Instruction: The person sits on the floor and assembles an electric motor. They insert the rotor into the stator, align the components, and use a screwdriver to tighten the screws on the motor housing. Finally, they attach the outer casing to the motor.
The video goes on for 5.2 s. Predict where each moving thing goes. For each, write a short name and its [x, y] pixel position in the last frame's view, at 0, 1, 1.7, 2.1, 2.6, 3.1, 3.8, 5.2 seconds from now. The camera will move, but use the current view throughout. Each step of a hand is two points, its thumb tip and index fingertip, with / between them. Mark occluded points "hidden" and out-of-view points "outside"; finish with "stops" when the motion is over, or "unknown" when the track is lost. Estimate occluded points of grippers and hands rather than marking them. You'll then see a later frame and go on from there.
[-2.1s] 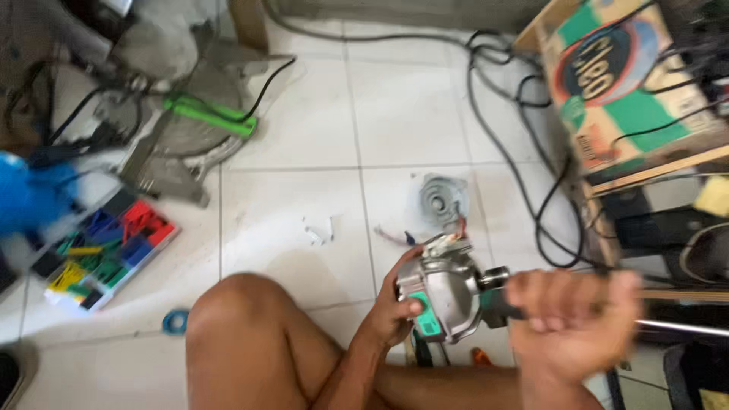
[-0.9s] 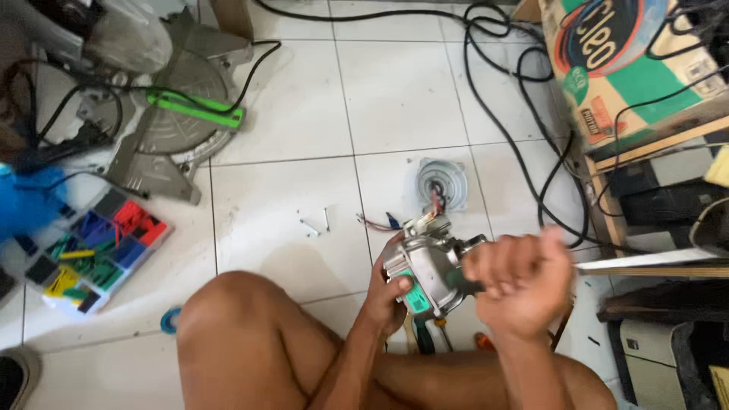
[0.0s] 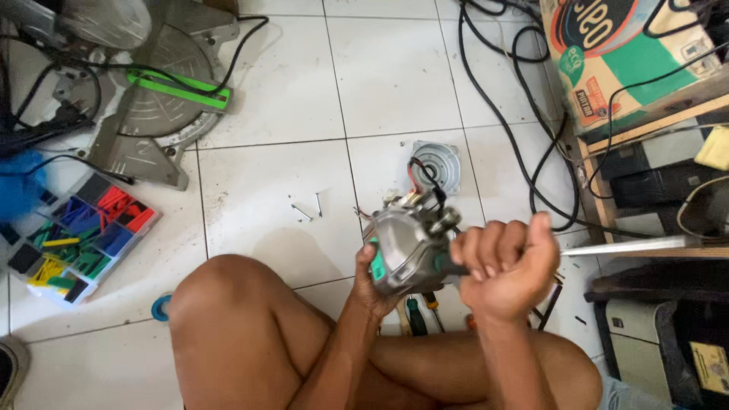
silver electric motor with wires: [406, 246] [435, 266] [435, 250] [391, 242] [395, 252] [410, 252] [453, 261] [426, 254]
long screwdriver with green and black handle: [547, 255] [493, 250] [488, 259] [511, 286] [525, 256] [570, 243] [510, 248] [659, 342]
left hand: [374, 256]/[408, 239] [404, 249]/[422, 260] [451, 277]/[407, 211] [347, 244]/[381, 235] [363, 239]/[391, 238] [370, 236]/[394, 240] [463, 296]/[423, 231] [409, 283]/[424, 241]
right hand: [590, 255]/[567, 276] [478, 239]/[448, 227] [475, 243]/[449, 252] [509, 235]/[476, 246] [544, 233]/[487, 269] [522, 223]/[506, 244] [489, 234]/[479, 267] outside/[661, 358]

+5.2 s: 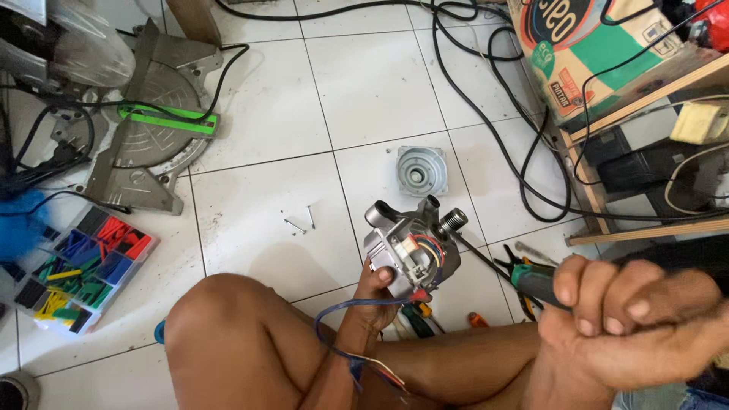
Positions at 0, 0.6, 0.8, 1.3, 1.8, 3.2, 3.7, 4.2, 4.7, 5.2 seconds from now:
silver electric motor with wires: [411, 248] [406, 246] [402, 241] [386, 235] [379, 239] [386, 243] [362, 230] [361, 220] [363, 216] [371, 210]
long screwdriver with green and black handle: [627, 310] [558, 274] [564, 265] [454, 272] hidden [512, 269] stops
left hand: [395, 278]/[410, 237] [386, 276]/[387, 271] [389, 268]/[390, 247] [388, 256]/[361, 232] [397, 265]/[345, 226] [390, 235]/[368, 232] [357, 231]/[334, 237] [365, 212]/[339, 221] [366, 204]/[338, 227] [377, 185]/[341, 223]
right hand: [728, 307]/[624, 324] [636, 274]/[549, 281] [578, 233]/[522, 258] [452, 282]/[453, 278] [456, 241]/[420, 229] [424, 221]/[405, 210] [417, 241]/[412, 209] [423, 227]/[415, 211] [426, 229]/[420, 219] [429, 228]/[424, 219]

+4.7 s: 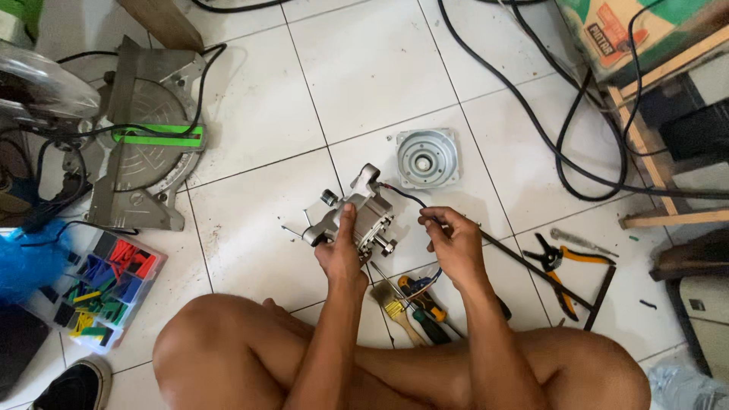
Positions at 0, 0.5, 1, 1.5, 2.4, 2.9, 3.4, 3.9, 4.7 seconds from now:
silver electric motor with wires: [358, 219] [358, 216] [362, 206] [364, 209] stops
left hand: [355, 208]/[336, 231] [355, 192]/[333, 230] [357, 185]/[340, 221] [356, 211]/[341, 229] [342, 186]/[339, 187] [345, 186]/[340, 189] [347, 186]/[343, 207] [345, 189]/[344, 211] [342, 191]/[344, 212]
right hand: [430, 227]/[422, 216] [436, 224]/[429, 215] [381, 233]/[391, 233] [392, 239]/[395, 237] [388, 242]/[396, 232] [390, 236]/[396, 234] [398, 231]/[398, 233] [400, 226]/[398, 235] [393, 235]/[396, 230]

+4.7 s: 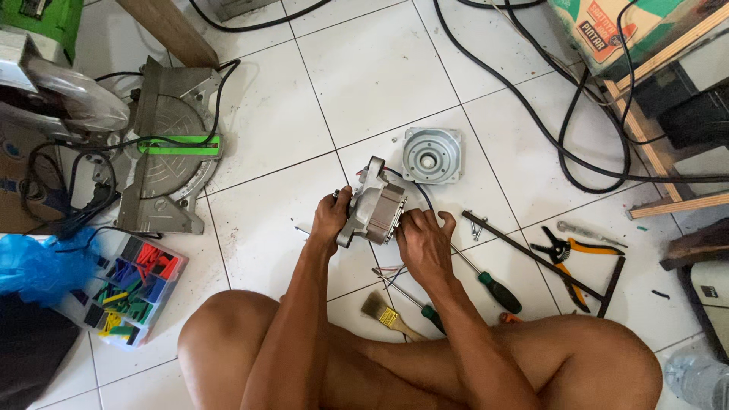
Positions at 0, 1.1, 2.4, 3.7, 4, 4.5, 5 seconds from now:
left hand: [350, 193]/[353, 214] [386, 194]/[359, 213] [346, 193]/[345, 209] [335, 213]/[338, 214] [341, 216]/[343, 208] [339, 220]/[338, 204] [336, 205]/[337, 198]
right hand: [400, 232]/[403, 227] [391, 210]/[400, 229] [393, 212]/[402, 229] [397, 209]/[398, 216] [422, 218]/[410, 213] [423, 220]/[417, 220] [426, 217]/[418, 223]

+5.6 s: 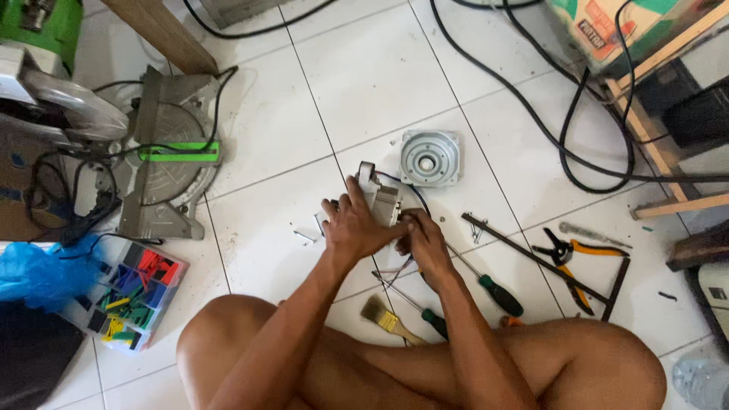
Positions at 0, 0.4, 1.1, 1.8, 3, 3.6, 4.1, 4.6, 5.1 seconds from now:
left hand: [413, 234]/[349, 185] [383, 226]/[334, 177] [377, 225]/[335, 176] [377, 227]/[334, 182] [381, 228]/[337, 185] stops
right hand: [412, 224]/[399, 221] [391, 225]/[387, 215] [379, 216]/[385, 229] [379, 215]/[386, 229] [376, 218]/[392, 217] stops

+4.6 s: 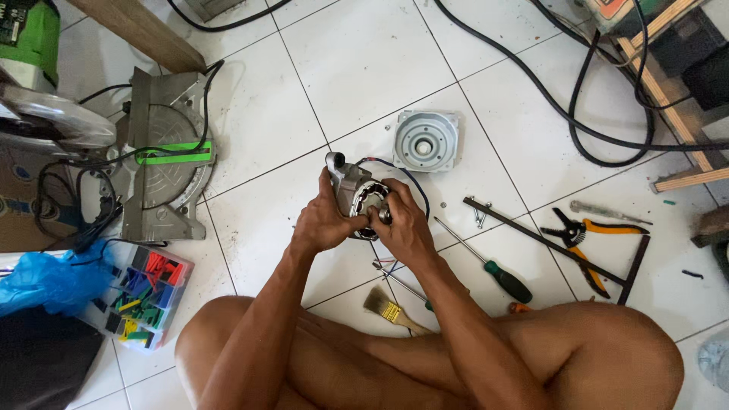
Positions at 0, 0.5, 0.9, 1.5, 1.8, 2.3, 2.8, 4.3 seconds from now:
silver electric motor with wires: [361, 198] [362, 198] [363, 199] [364, 199] [362, 199] [363, 199] [362, 199] [355, 183]
left hand: [370, 226]/[329, 175] [373, 226]/[333, 177] [372, 227]/[334, 178] [372, 226]/[333, 177] [373, 225]/[334, 177] [374, 226]/[334, 178] [373, 226]/[334, 178] [382, 204]/[325, 170]
right hand: [371, 210]/[385, 209] [373, 211]/[385, 213] [373, 212]/[386, 213] [374, 212]/[385, 213] [373, 212]/[385, 213] [375, 210]/[387, 214] [373, 211]/[386, 213] [470, 173]/[478, 160]

